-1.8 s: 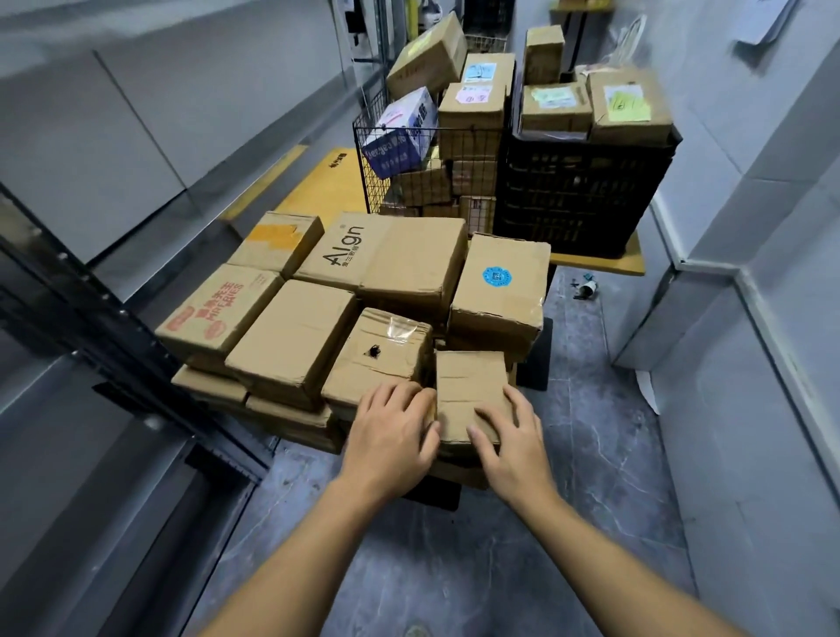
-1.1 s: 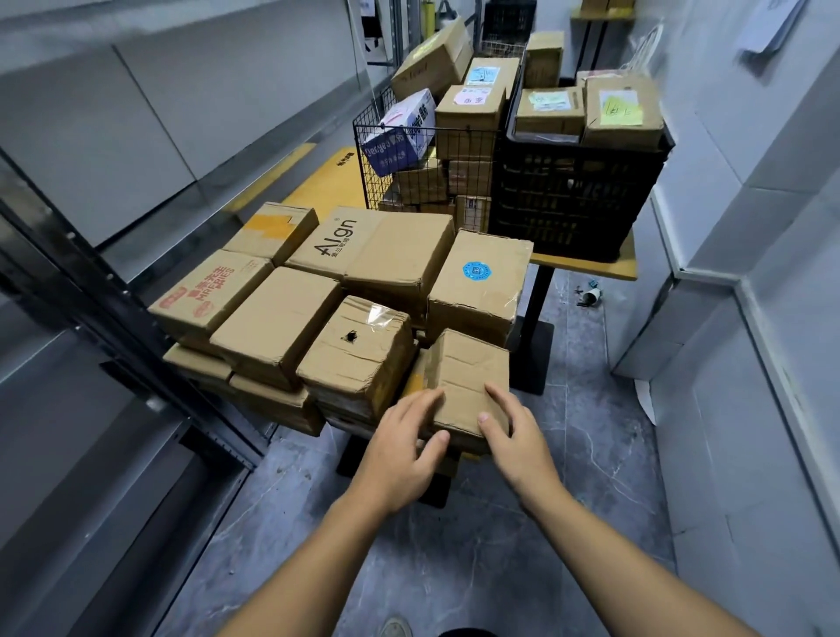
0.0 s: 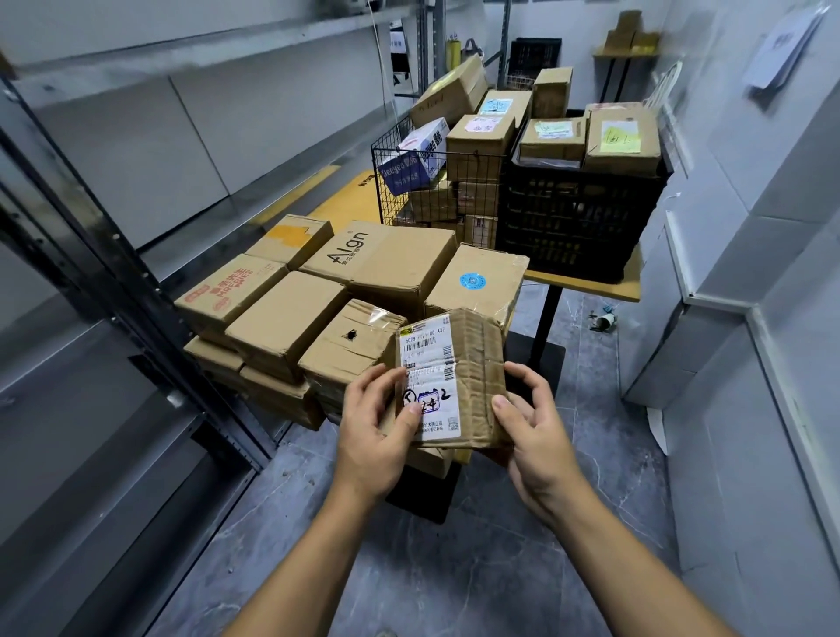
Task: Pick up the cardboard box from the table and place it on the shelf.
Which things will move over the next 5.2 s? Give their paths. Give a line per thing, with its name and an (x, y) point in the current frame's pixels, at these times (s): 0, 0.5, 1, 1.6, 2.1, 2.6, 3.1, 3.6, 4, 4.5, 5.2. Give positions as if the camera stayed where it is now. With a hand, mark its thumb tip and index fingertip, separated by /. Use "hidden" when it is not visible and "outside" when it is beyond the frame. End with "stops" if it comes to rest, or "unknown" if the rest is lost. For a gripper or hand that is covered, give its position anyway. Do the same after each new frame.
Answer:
small cardboard box with white shipping label: (450, 378) (396, 388) (280, 372) outside outside outside outside outside stops
left hand: (416, 403)/(407, 366) (383, 423)/(362, 372) (280, 426)/(245, 366) outside outside outside outside outside outside outside (312, 361)/(321, 333)
right hand: (489, 398)/(497, 368) (440, 408)/(441, 363) (313, 397)/(327, 342) (18, 390)/(35, 327) outside outside outside outside outside (69, 395)/(91, 371) (353, 371)/(373, 348)

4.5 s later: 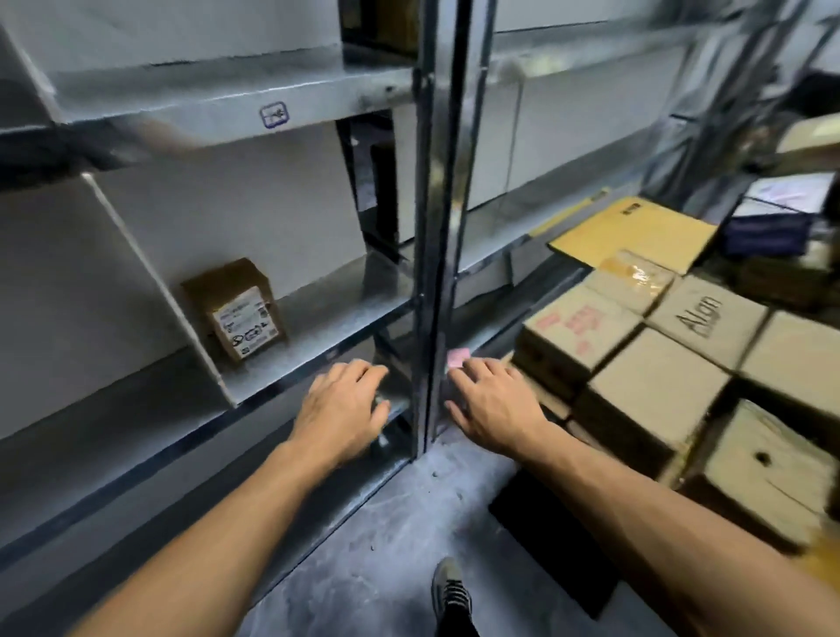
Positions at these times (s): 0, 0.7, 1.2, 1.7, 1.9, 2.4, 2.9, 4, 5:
taped cardboard box with a hole: (761, 473) (761, 473) (750, 466) (811, 471) (823, 468) outside (819, 467) (578, 352) (370, 278)
left hand: (388, 398)/(385, 364) (764, 499)/(764, 457) (773, 498)/(758, 456) (836, 506)/(803, 457) outside/(829, 461) outside outside/(802, 457) (579, 422)/(567, 359) (329, 340)/(313, 309)
right hand: (446, 404)/(456, 380) (816, 534)/(829, 504) (817, 510)/(816, 488) outside outside outside outside (624, 406)/(672, 354) (393, 289)/(403, 254)

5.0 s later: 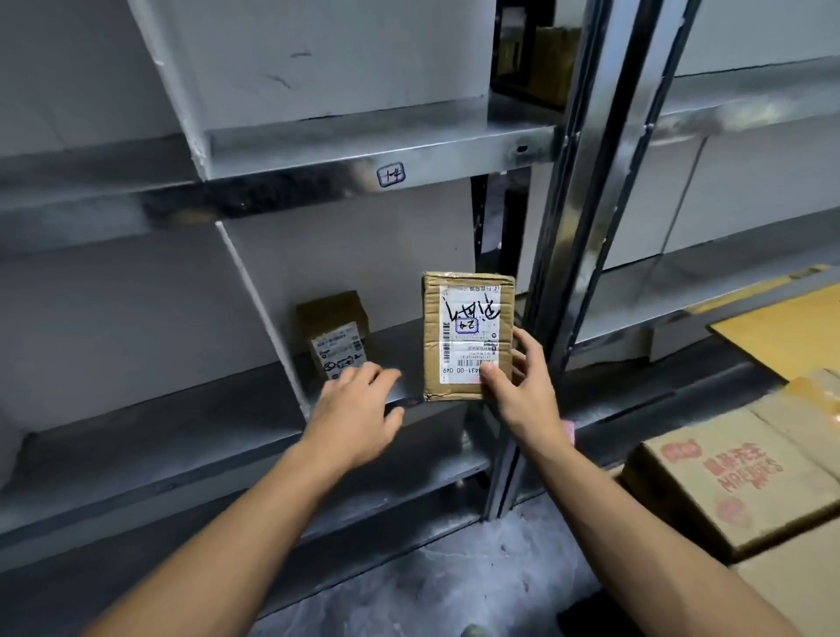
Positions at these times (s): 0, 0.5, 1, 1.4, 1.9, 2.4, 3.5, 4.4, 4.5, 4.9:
taped cardboard box with a hole: (469, 336) (439, 301) (429, 305) (422, 310) (422, 306) (427, 315) stops
plain cardboard box with blue-and-white label: (798, 584) (798, 584) (798, 584) (798, 584) (798, 584) (798, 584) (798, 584) outside outside outside
left hand: (402, 402)/(397, 363) (401, 364)/(390, 336) (393, 366)/(381, 343) (395, 370)/(383, 347) (392, 378)/(382, 354) (420, 381)/(418, 354) outside/(788, 593) outside/(803, 618) outside/(834, 632) outside
right hand: (484, 363)/(505, 327) (456, 315)/(469, 293) (448, 323)/(458, 294) (440, 336)/(449, 307) (439, 332)/(450, 303) (482, 388)/(495, 371) outside outside outside outside

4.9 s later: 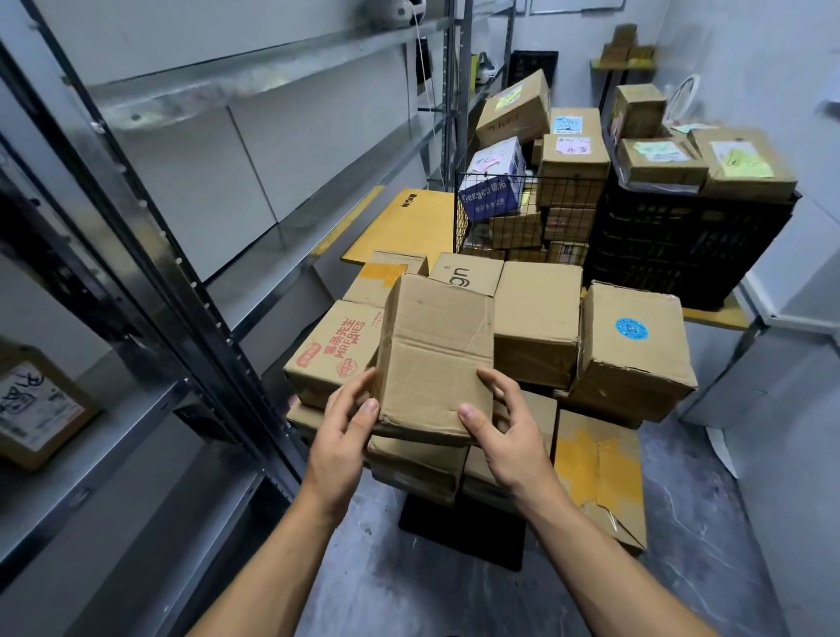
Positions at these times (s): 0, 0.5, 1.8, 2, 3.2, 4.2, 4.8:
plain cardboard box with blue-and-white label: (436, 359) (416, 350) (363, 362) (333, 381) outside hidden hidden
left hand: (377, 399)/(374, 367) (389, 401)/(382, 363) (352, 435)/(322, 385) (322, 456)/(287, 408) outside unknown
right hand: (460, 408)/(474, 371) (440, 406)/(444, 365) (408, 404)/(420, 350) (369, 423)/(386, 362) outside unknown

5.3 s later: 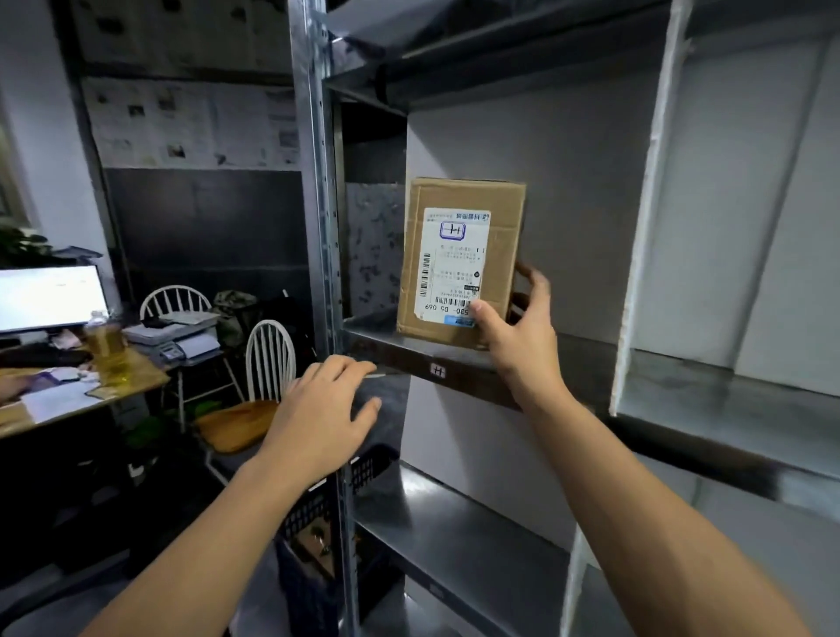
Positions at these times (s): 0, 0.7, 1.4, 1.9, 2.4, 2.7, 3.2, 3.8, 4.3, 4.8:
plain cardboard box with blue-and-white label: (461, 263) (414, 272) (409, 269) (409, 269) hidden hidden hidden hidden hidden hidden
left hand: (376, 396)/(371, 361) (350, 354)/(355, 325) (352, 365)/(361, 332) (547, 495)/(568, 457) unknown
right hand: (475, 300)/(517, 263) (418, 301)/(450, 261) (419, 297)/(452, 268) (634, 504)/(658, 479) unknown

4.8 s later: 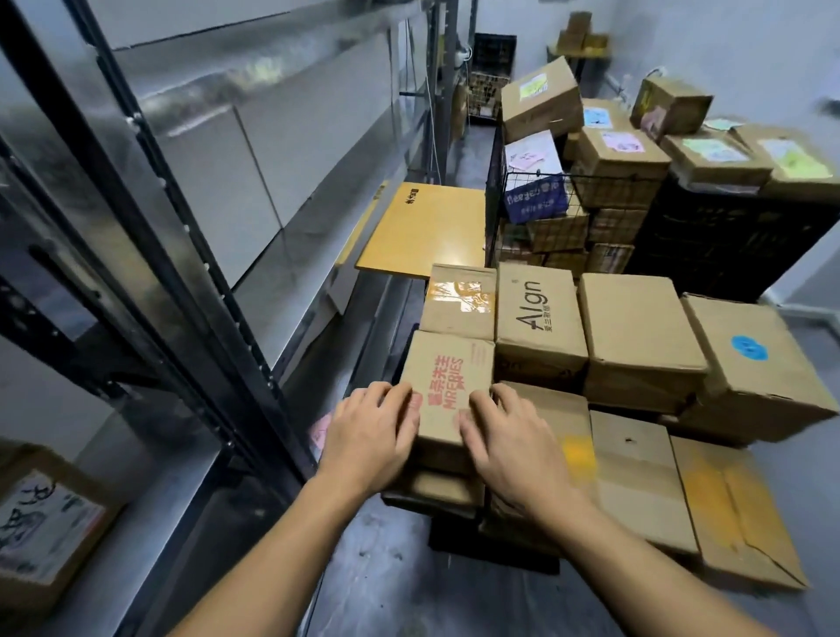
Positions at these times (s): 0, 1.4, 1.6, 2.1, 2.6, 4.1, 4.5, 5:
cardboard box with red print: (445, 394) (528, 385) (533, 387) (430, 467) hidden hidden hidden hidden
left hand: (415, 405)/(409, 393) (533, 438)/(505, 382) (546, 446)/(513, 387) (444, 609)/(362, 538) unknown
right hand: (462, 419)/(473, 408) (579, 431)/(583, 366) (586, 437)/(587, 365) (493, 518)/(498, 432) unknown

